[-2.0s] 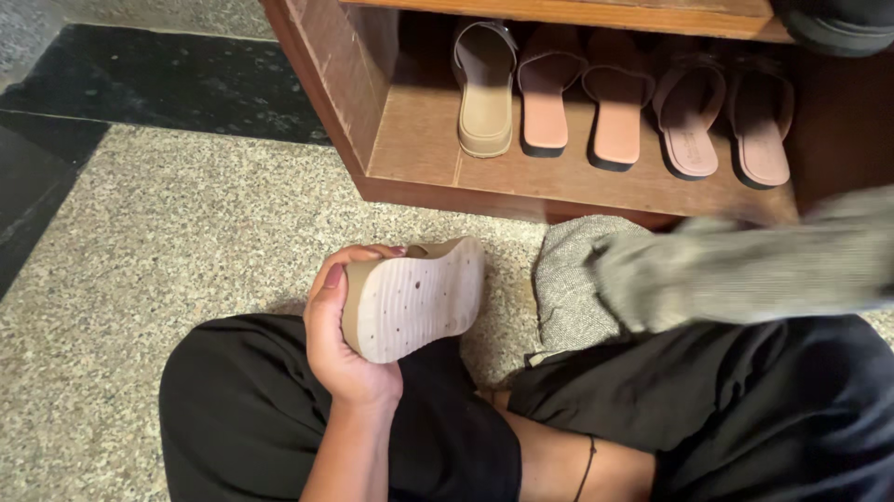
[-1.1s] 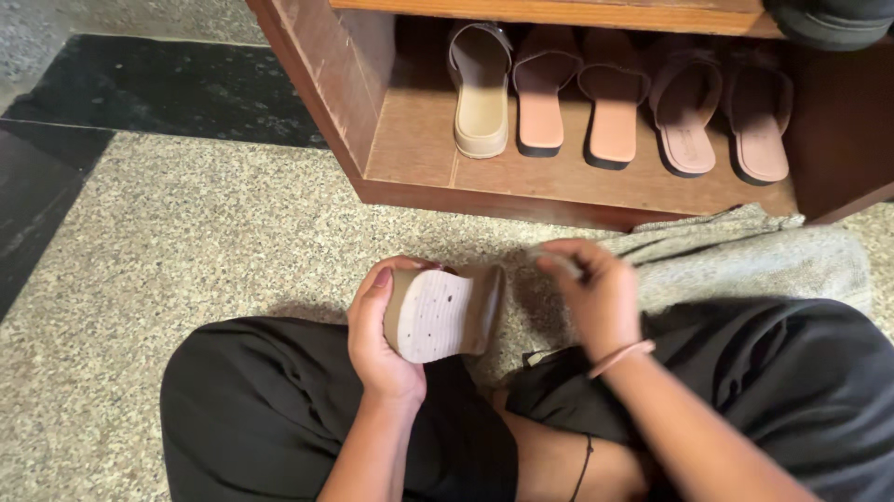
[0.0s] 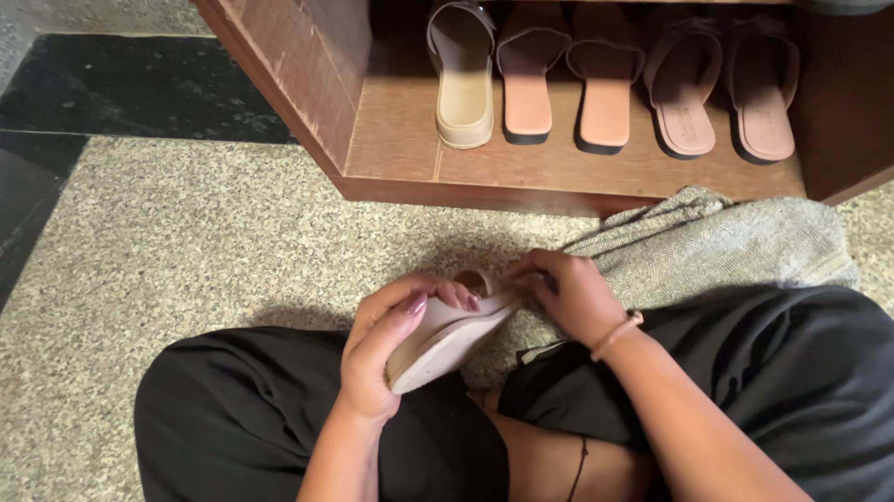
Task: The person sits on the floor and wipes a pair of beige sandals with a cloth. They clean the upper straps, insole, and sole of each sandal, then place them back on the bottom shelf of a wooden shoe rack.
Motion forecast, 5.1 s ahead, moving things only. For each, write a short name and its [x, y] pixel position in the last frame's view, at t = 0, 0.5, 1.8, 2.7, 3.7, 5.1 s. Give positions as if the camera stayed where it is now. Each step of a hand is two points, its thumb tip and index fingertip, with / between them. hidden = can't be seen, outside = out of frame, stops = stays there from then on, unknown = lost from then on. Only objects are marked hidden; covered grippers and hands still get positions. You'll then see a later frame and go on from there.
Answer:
beige buckle sandal: [450, 332] [456, 342] [523, 332] [468, 303] [542, 277] [511, 304]
grey cloth: [705, 254] [695, 261] [632, 268] [638, 264] [658, 282] [679, 260]
left hand: [418, 307]/[454, 306] [439, 310]/[461, 304] [451, 290]/[511, 299] [446, 367]/[451, 299] [494, 404]/[483, 309] [494, 395]/[454, 306]
right hand: [518, 283]/[508, 273] [496, 293]/[492, 280] [556, 368]/[553, 349] [562, 343]/[562, 328] [688, 228]/[702, 213] [521, 271]/[526, 259]

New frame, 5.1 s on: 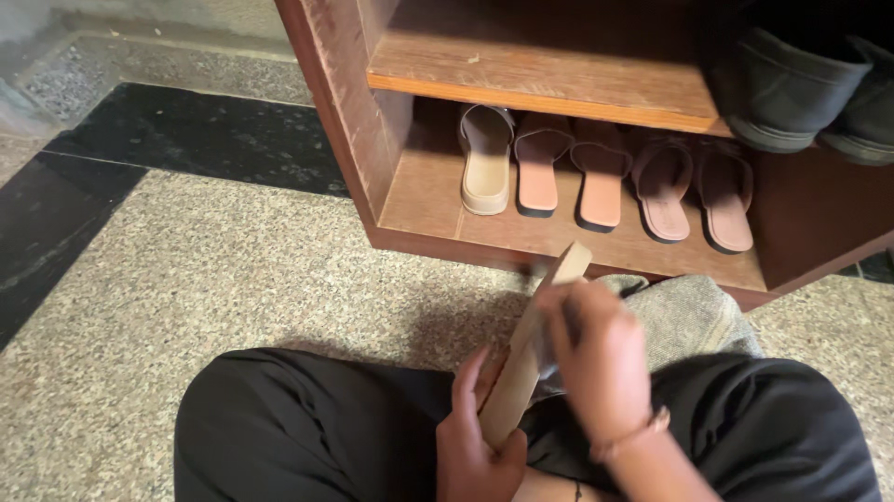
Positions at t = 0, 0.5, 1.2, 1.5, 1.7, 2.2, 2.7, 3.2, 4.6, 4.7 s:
beige buckle sandal: [529, 349] [536, 335] [553, 328] [540, 330] [543, 330] [542, 330] [528, 325] [515, 328] [510, 348] [499, 344]
grey cloth: [673, 323] [665, 320] [688, 328] [682, 332] [685, 334] [679, 331] [630, 329] [658, 331] stops
left hand: [508, 430]/[480, 345] [507, 431]/[469, 342] [513, 437]/[463, 350] [517, 426]/[444, 348] [511, 434]/[442, 346] [512, 434]/[443, 346] [512, 422]/[464, 341] [532, 418]/[475, 356] [506, 401]/[441, 348] [491, 391]/[418, 342]
right hand: [543, 319]/[547, 310] [601, 329]/[604, 327] [631, 305]/[618, 290] [634, 308]/[618, 288] [643, 309]/[623, 287] [639, 307]/[620, 292] [623, 322]/[641, 301] [492, 372]/[533, 312] [509, 381]/[549, 327] [517, 397]/[555, 344]

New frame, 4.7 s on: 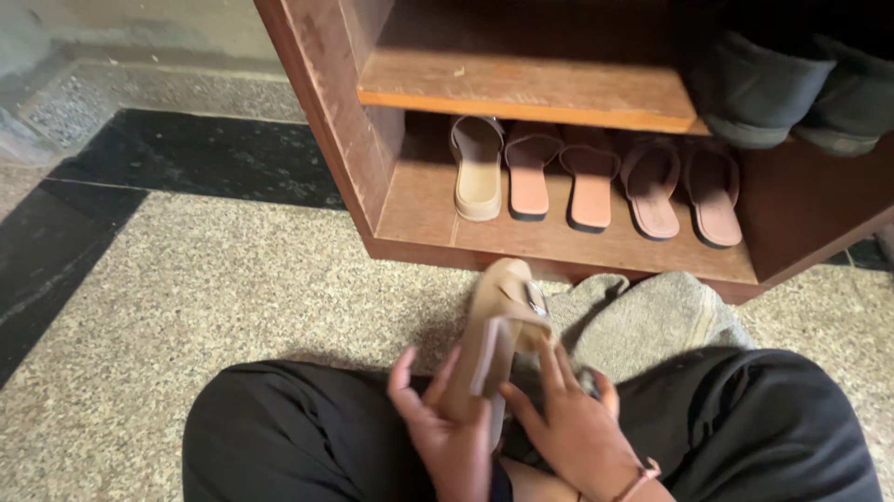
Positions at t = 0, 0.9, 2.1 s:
beige buckle sandal: [492, 346] [428, 223] [405, 177]
left hand: [486, 391]/[413, 348] [416, 267]/[369, 254] [429, 228]/[379, 190]
right hand: [512, 396]/[547, 343] [443, 280]/[435, 286] [441, 210]/[468, 166]

